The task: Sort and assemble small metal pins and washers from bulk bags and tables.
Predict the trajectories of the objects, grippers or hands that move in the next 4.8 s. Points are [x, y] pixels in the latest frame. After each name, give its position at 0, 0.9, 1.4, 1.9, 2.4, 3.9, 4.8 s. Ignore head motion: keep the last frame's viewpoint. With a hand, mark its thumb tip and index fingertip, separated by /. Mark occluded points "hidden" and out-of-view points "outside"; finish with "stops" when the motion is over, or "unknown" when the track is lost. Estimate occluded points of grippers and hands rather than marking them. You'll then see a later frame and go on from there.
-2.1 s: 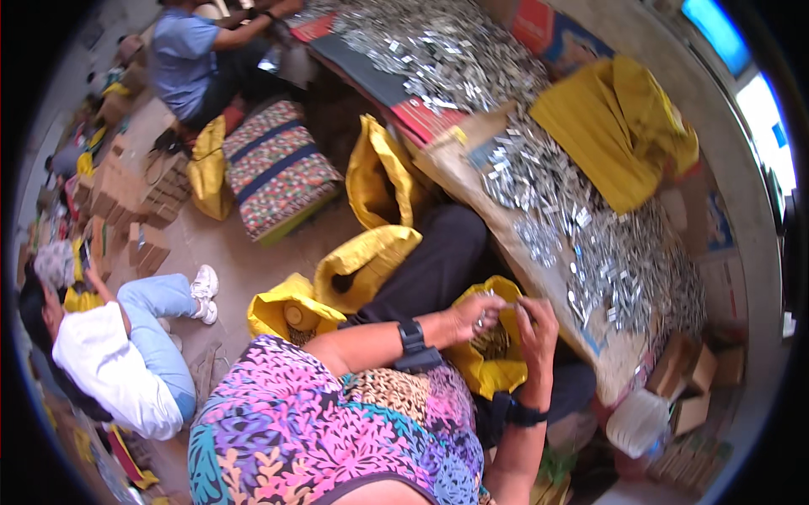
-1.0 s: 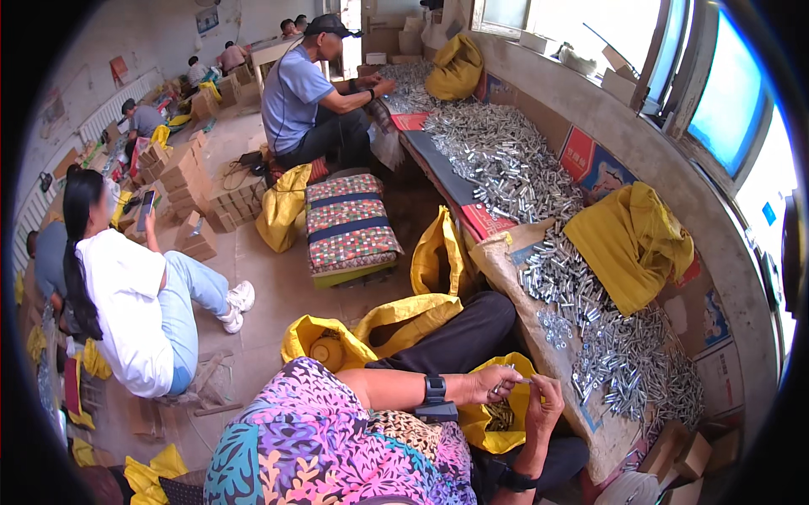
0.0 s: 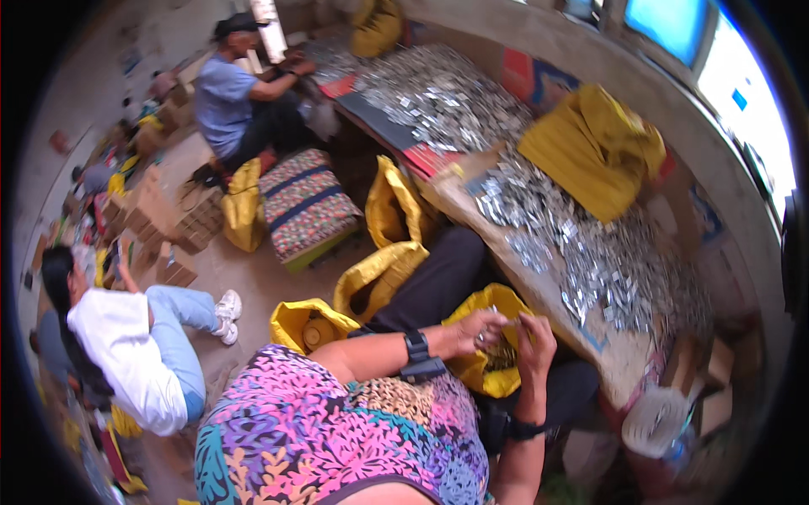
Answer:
bunch of silver metal pins: [485, 336] [490, 323] [488, 315] [485, 306] [481, 309] [482, 315] [482, 315]
left hand: [504, 318]/[503, 322] [504, 325]/[506, 327] [501, 318]/[506, 317] [500, 300]/[502, 303] stops
right hand: [521, 326]/[523, 318] [534, 290]/[533, 286] [511, 309]/[510, 305] [544, 277]/[544, 274] [546, 279]/[550, 278] [518, 308]/[522, 305] [559, 304]/[564, 300]

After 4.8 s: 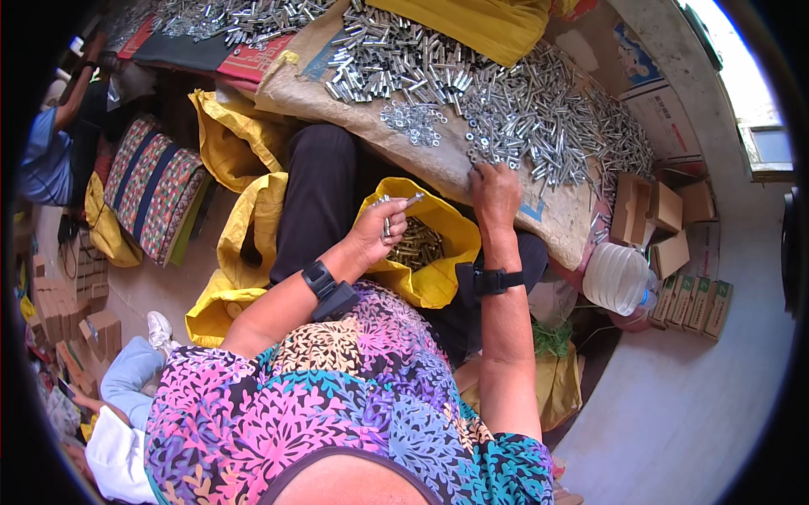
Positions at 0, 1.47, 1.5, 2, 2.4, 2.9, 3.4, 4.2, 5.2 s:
bunch of silver metal pins: [386, 221] [409, 233] [410, 232] [399, 223] [392, 213] [384, 200] [385, 206] [384, 212] [390, 214]
silver pin with sleeve: [413, 199] [432, 232] [433, 231] [423, 216] [415, 204] [404, 183] [405, 189] [402, 195] [411, 198]
left hand: [403, 202]/[403, 203] [426, 224]/[428, 230] [431, 228]/[432, 234] [418, 222]/[418, 224] [406, 204]/[416, 204] [397, 183]/[404, 183] [399, 190]/[406, 191] [399, 196]/[404, 196] [403, 198]/[408, 200]
right hand: [475, 174]/[480, 168] [440, 194]/[437, 196] [444, 190]/[435, 188] [420, 203]/[418, 196] [424, 198]/[423, 197] [441, 125]/[433, 113] [459, 147]/[463, 144] [457, 152]/[462, 147] [423, 197]/[423, 190]

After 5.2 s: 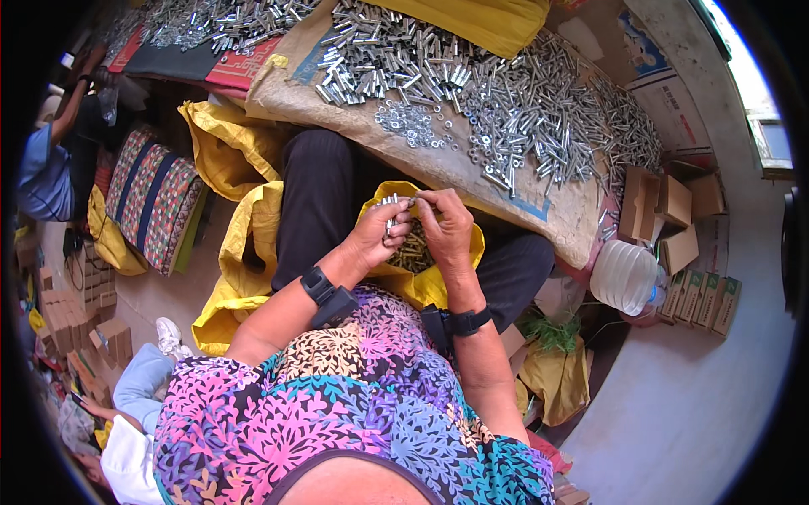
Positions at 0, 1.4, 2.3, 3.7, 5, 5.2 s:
bunch of silver metal pins: [389, 218] [386, 215] [387, 216] [405, 235] [381, 178] [375, 156]
left hand: [402, 202]/[408, 204] [402, 198]/[403, 201] [404, 200]/[403, 203] [423, 216]/[425, 223] [402, 172]/[403, 172] [399, 155]/[398, 154]
right hand: [422, 202]/[423, 194] [423, 193]/[425, 190] [468, 170]/[476, 164] [413, 212]/[408, 192] [459, 170]/[464, 154] [457, 179]/[459, 167]

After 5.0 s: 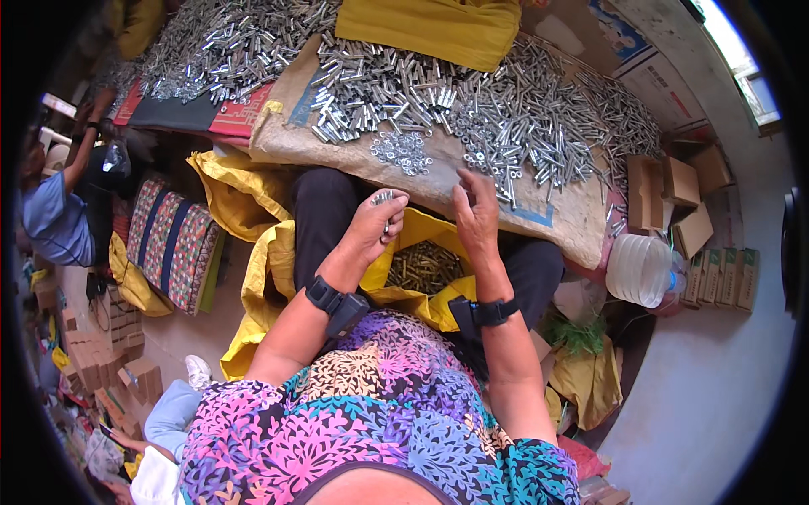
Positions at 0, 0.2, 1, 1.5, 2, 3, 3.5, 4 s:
bunch of silver metal pins: [384, 207] [376, 187] hidden hidden hidden hidden hidden hidden
yellow woven sack: [240, 193] [240, 193] [240, 193] [240, 193] [240, 193] [229, 210] [222, 228] [207, 255]
left hand: [404, 199]/[405, 199] [398, 184]/[398, 182] [390, 132]/[379, 113] [291, 208]/[287, 200] [315, 270]/[316, 268] [245, 249]/[247, 238] [257, 271]/[259, 253] [209, 285]/[199, 282]
right hand: [457, 190]/[460, 174] [457, 199]/[457, 187] [460, 205]/[457, 197] [452, 200]/[447, 194] [406, 218]/[398, 211] [342, 203]/[333, 194] [258, 228]/[259, 180] [291, 240]/[275, 212]

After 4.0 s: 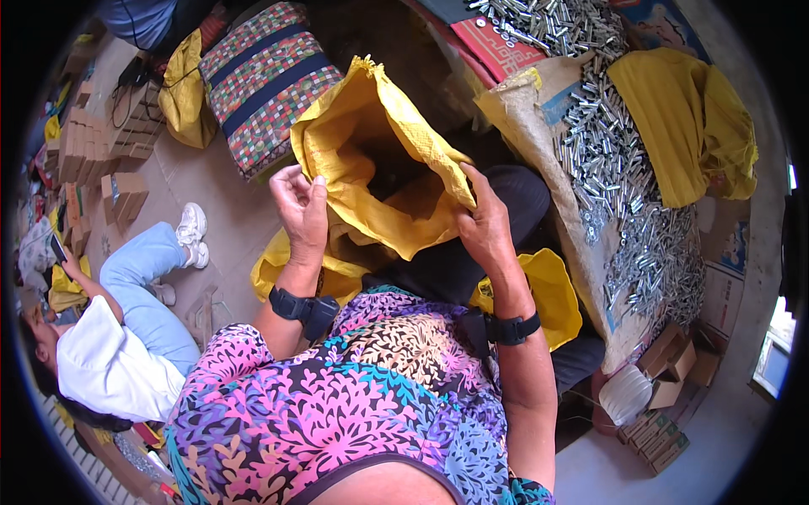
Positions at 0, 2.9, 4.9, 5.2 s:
yellow woven sack: [383, 162] [359, 237] [432, 212] hidden
right hand: [461, 208]/[464, 168] [440, 188]/[434, 203] [441, 274]/[446, 287] [465, 223]/[454, 210]

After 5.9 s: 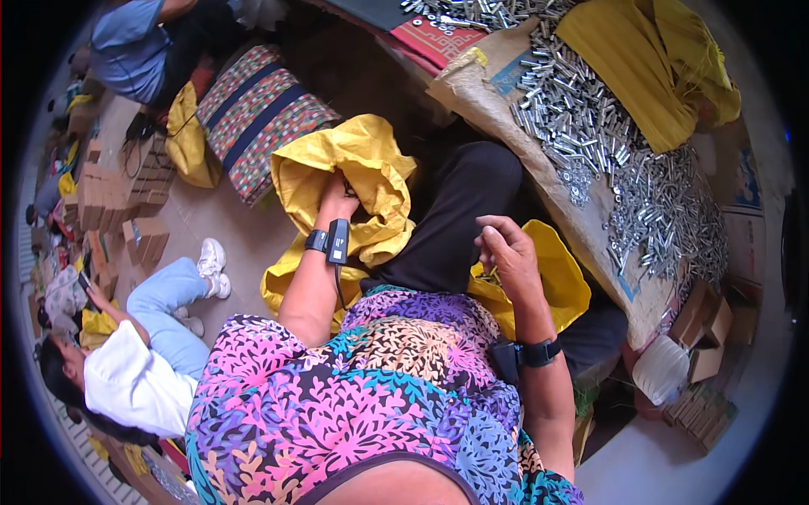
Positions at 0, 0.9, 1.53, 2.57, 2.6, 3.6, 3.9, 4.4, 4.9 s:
handful of metal washers: hidden [318, 172] [531, 145] [601, 190] [601, 192] [590, 196] stops
right hand: [483, 230]/[474, 223] [533, 270]/[521, 261] [565, 277]/[556, 268] [615, 270]/[611, 258] [619, 267]/[615, 256] [628, 224]/[633, 193] [630, 232]/[635, 204] [624, 242]/[633, 221] [601, 245]/[606, 236]

